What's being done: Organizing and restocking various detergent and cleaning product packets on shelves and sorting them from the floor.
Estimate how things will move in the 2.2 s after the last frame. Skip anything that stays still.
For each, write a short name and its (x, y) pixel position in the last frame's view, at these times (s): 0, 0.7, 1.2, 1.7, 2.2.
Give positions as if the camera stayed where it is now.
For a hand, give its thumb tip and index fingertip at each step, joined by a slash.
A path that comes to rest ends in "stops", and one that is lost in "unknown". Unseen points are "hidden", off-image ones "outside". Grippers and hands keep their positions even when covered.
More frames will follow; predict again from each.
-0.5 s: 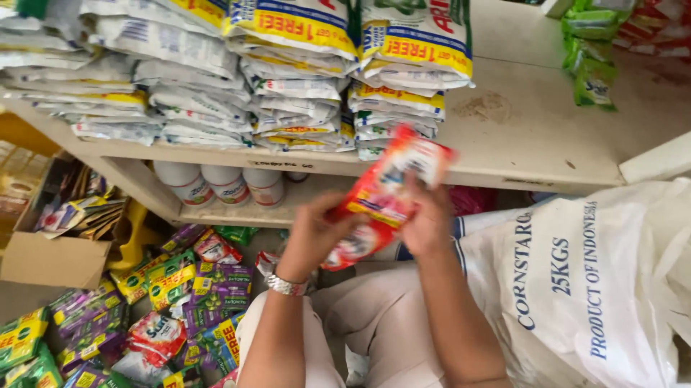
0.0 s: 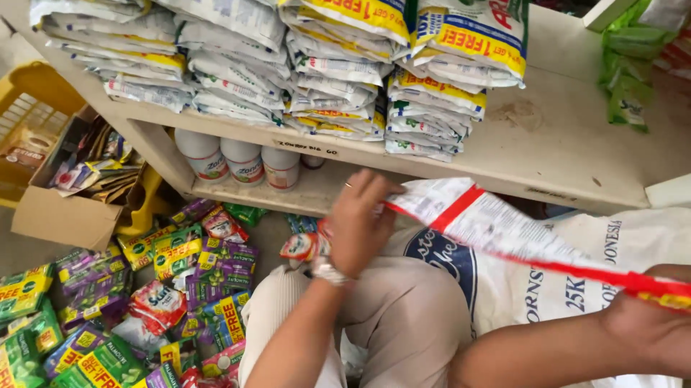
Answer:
red Surf detergent sachet strip: (497, 232) (471, 193) (446, 196) (390, 207) (394, 208)
left hand: (392, 213)/(397, 198) (413, 229)/(403, 224) (409, 228)/(404, 220) (382, 202)/(379, 194) (380, 196)/(364, 193)

